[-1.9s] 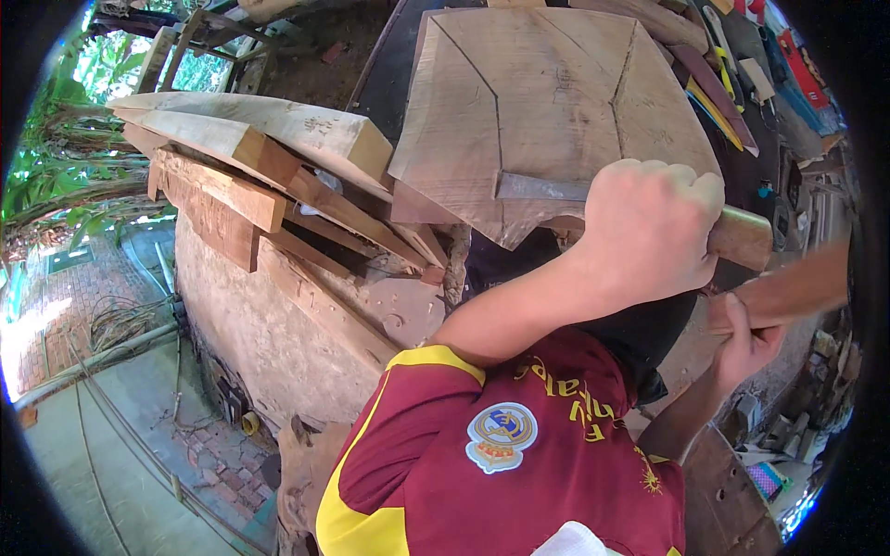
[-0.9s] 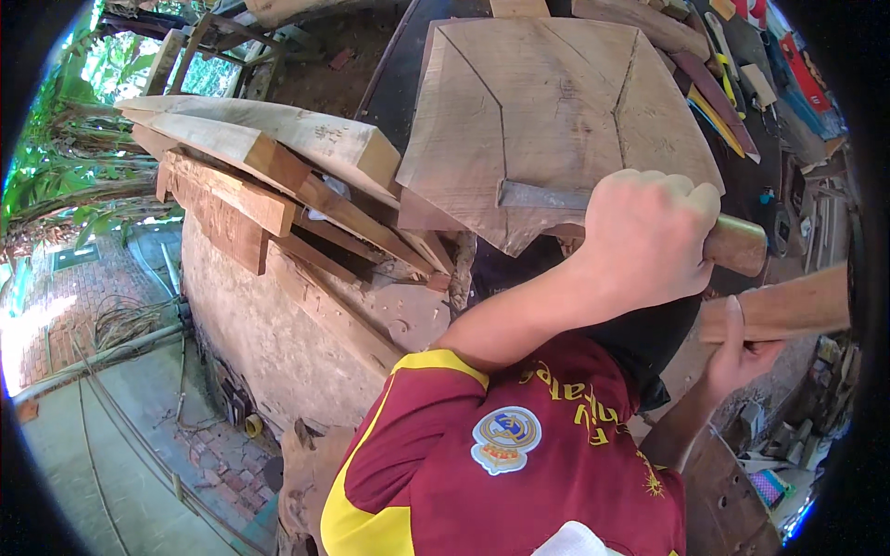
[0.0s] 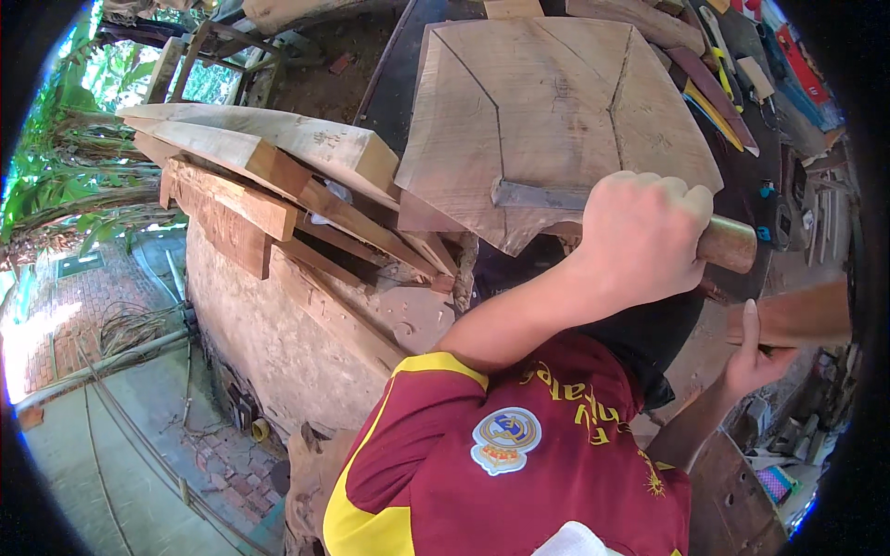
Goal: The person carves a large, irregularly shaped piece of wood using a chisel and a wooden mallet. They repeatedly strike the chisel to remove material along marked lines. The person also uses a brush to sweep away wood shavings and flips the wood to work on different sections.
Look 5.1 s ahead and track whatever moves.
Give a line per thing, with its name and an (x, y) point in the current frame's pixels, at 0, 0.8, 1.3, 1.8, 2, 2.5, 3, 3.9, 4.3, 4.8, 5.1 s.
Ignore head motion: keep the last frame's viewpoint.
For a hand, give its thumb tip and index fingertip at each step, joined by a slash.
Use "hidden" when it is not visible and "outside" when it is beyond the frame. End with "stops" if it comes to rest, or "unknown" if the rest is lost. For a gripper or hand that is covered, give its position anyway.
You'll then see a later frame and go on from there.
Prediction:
wood-handled metal chisel: (623, 215) (632, 214) (628, 197) (631, 207) (638, 210) (639, 204) (642, 196) (627, 160) (634, 163) (640, 167) (641, 168)
wooden block mallet: (793, 317) (782, 305) (790, 242) (789, 281) (795, 280) (801, 281) (797, 281) (833, 295) (830, 224) (829, 272) (821, 279)
left hand: (687, 240)/(680, 222) (697, 247)/(695, 225) (693, 213)/(683, 193) (702, 240)/(695, 221) (711, 244)/(704, 219) (715, 248)/(704, 222) (716, 230)/(708, 200) (714, 178)/(692, 141) (718, 194)/(697, 159) stops
right hand: (751, 303)/(785, 303) (736, 305)/(774, 292) (749, 285)/(795, 280) (747, 283)/(786, 268) stops

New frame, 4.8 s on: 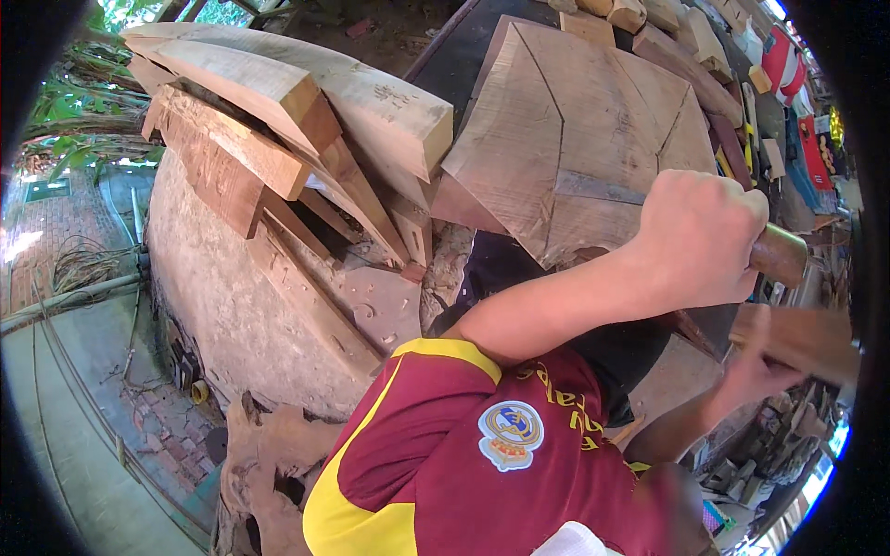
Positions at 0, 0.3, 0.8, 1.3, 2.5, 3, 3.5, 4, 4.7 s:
wood-handled metal chisel: (676, 215) (675, 217) (666, 217) (664, 214) (647, 207) (665, 192) (677, 185) (677, 172) (679, 170)
wooden block mallet: (800, 339) (791, 343) (802, 312) (779, 291) (762, 282) (773, 325) (779, 325) (781, 331) (790, 328)
left hand: (737, 260)/(732, 230) (735, 256)/(730, 229) (723, 258)/(720, 232) (718, 251)/(715, 228) (705, 242)/(702, 223) (719, 234)/(715, 212) (734, 217)/(730, 195) (737, 194)/(728, 171) (743, 195)/(731, 170)
right hand: (768, 317)/(804, 324) (765, 312)/(799, 320) (753, 321)/(784, 319) (745, 320)/(775, 320) (746, 316)/(775, 320) (738, 313)/(771, 312) (748, 314)/(777, 313) (758, 316)/(791, 311) (776, 311)/(814, 302)

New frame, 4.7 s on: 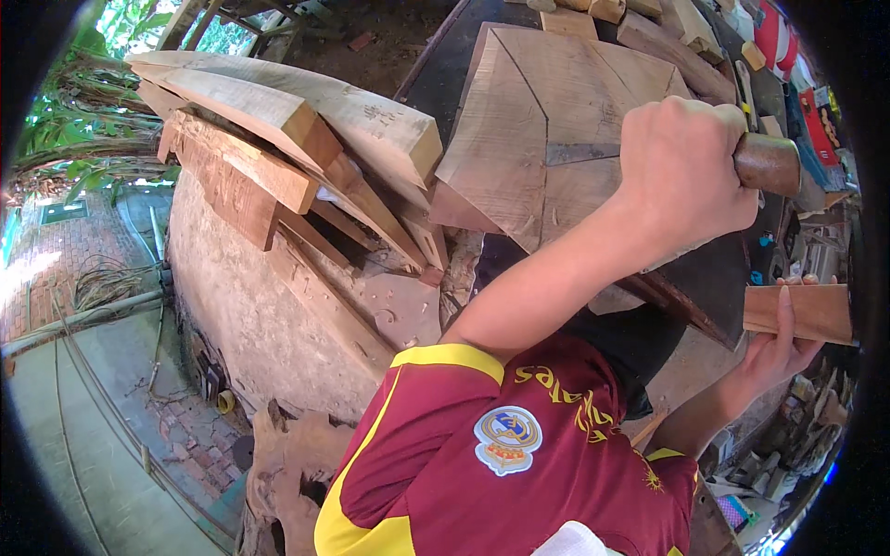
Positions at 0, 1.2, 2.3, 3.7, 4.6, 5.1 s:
wood-handled metal chisel: (667, 157) (667, 154) (663, 162) (663, 134) (662, 119) (662, 118)
wooden block mallet: (800, 311) (812, 202) (813, 299) (789, 286) (816, 309) (826, 217)
left hand: (734, 176)/(719, 151) (731, 170)/(719, 147) (723, 191)/(714, 167) (722, 157)/(716, 133) (724, 128)/(711, 111) (724, 125)/(713, 110)
right hand: (784, 294)/(824, 283) (774, 248)/(820, 247) (779, 274)/(813, 279) (736, 305)/(769, 299) (790, 292)/(827, 274) (802, 203)/(833, 202)

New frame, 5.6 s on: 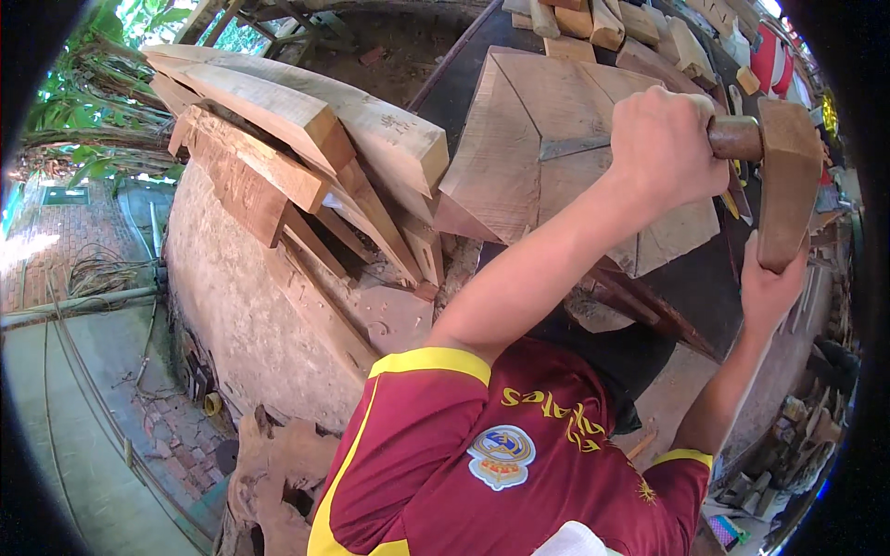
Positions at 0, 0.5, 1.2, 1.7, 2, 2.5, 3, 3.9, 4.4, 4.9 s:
wood-handled metal chisel: (649, 139) (656, 145) (650, 153) (643, 162) (653, 171) (436, 199) (476, 249) (474, 261) (543, 345) (508, 343)
wooden block mallet: (788, 183) (801, 243) (779, 201) (804, 263) (780, 279) (724, 301) (708, 305) (726, 330) (579, 311) (553, 324)
left hand: (711, 154)/(699, 138) (710, 165)/(702, 143) (706, 173)/(695, 151) (692, 194)/(684, 177) (708, 199)/(699, 180) (508, 184)/(482, 190) (503, 235)/(496, 222) (518, 244)/(499, 242) (596, 362)/(587, 302) (523, 363)/(546, 312)
right hand: (766, 232)/(800, 223) (761, 251)/(792, 246) (764, 251)/(796, 243) (766, 277)/(797, 264) (740, 291)/(769, 276) (687, 334)/(718, 315) (665, 343)/(701, 321) (674, 354)/(714, 322) (541, 371)/(579, 307) (727, 188)/(732, 177)

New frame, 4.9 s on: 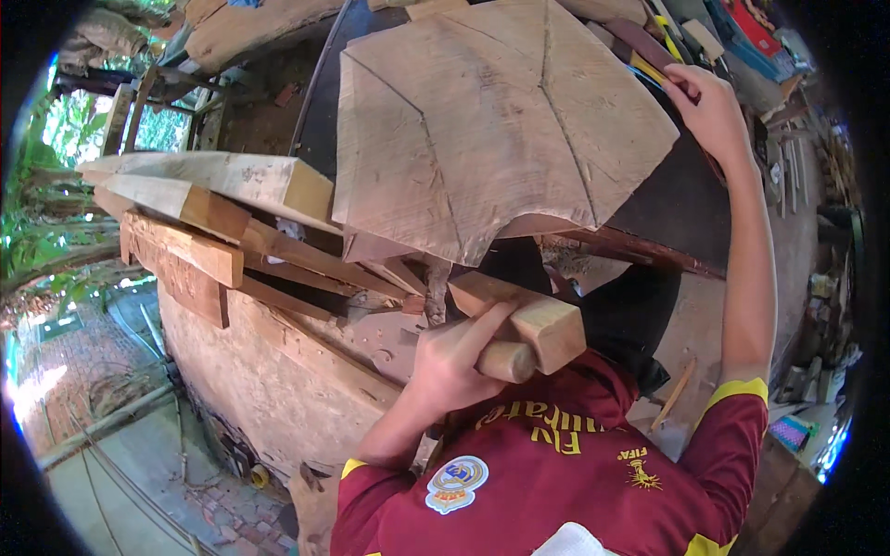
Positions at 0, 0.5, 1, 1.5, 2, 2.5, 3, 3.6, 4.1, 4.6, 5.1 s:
wood-handled metal chisel: (481, 353) (457, 338) (446, 337) (433, 333) (435, 327) (436, 327) (442, 326) (447, 332) (448, 331) (442, 326) (450, 326)
wooden block mallet: (526, 316) (505, 314) (496, 318) (484, 313) (489, 311) (492, 314) (495, 313) (499, 319) (501, 317) (494, 313) (504, 316)
yellow-handled brush: (642, 65) (655, 1) (492, 140) (538, 66) (374, 51) (474, 113) (413, 11) (350, 19) (267, 39) (467, 31) (519, 6)
left hand: (508, 367)/(510, 306) (493, 346)/(485, 295) (481, 348)/(477, 296) (471, 344)/(461, 296) (473, 340)/(466, 294) (475, 342)/(466, 295) (477, 339)/(472, 292) (480, 346)/(478, 300) (483, 345)/(479, 299) (479, 340)/(474, 292) (483, 343)/(484, 295)
right hand: (671, 85)/(672, 71) (700, 35)/(697, 27) (513, 108)/(502, 84) (521, 42)/(524, 23) outside (449, 50)/(486, 68) outside outside outside/(315, 22) outside outside

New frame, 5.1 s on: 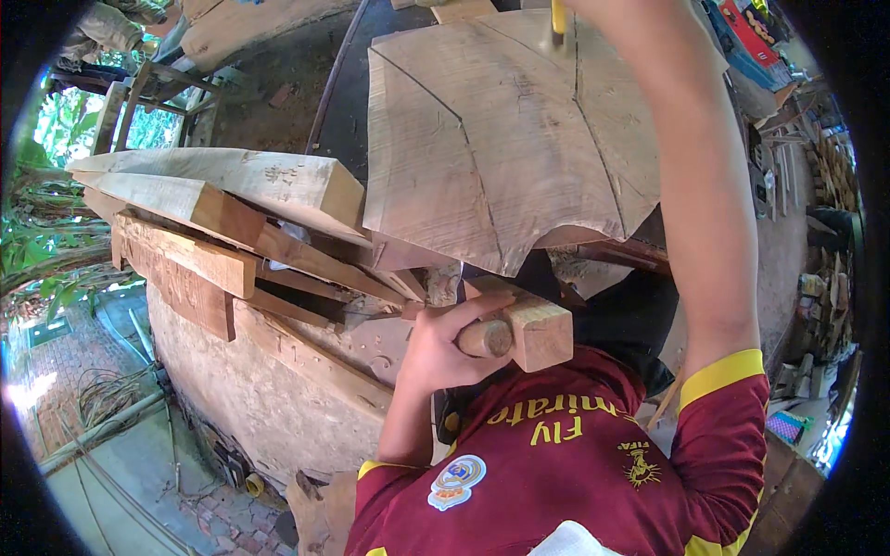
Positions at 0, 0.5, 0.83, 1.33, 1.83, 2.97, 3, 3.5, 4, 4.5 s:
wood-handled metal chisel: (471, 334) (482, 341) (481, 336) (483, 334) (484, 325) (489, 321) (490, 322) (494, 326) (472, 326) (474, 332)
wooden block mallet: (526, 322) (536, 328) (536, 325) (536, 321) (537, 312) (546, 308) (547, 308) (550, 314) (528, 313) (529, 317)
yellow-handled brush: (559, 18) (560, 24) (561, 29) (541, 13) (627, 7) (445, 92) (423, 50) (475, 64) (510, 76) (524, 51)
left hand: (503, 350)/(506, 303) (514, 356)/(521, 308) (516, 353)/(519, 305) (518, 350)/(518, 303) (515, 338)/(519, 288) (527, 336)/(525, 288) (528, 336)/(527, 288) (528, 339)/(528, 291) (514, 341)/(506, 292) (511, 347)/(505, 299)
right hand: outside outside outside outside (631, 1)/outside (451, 67)/(431, 66) (433, 53)/(418, 50) outside outside outside

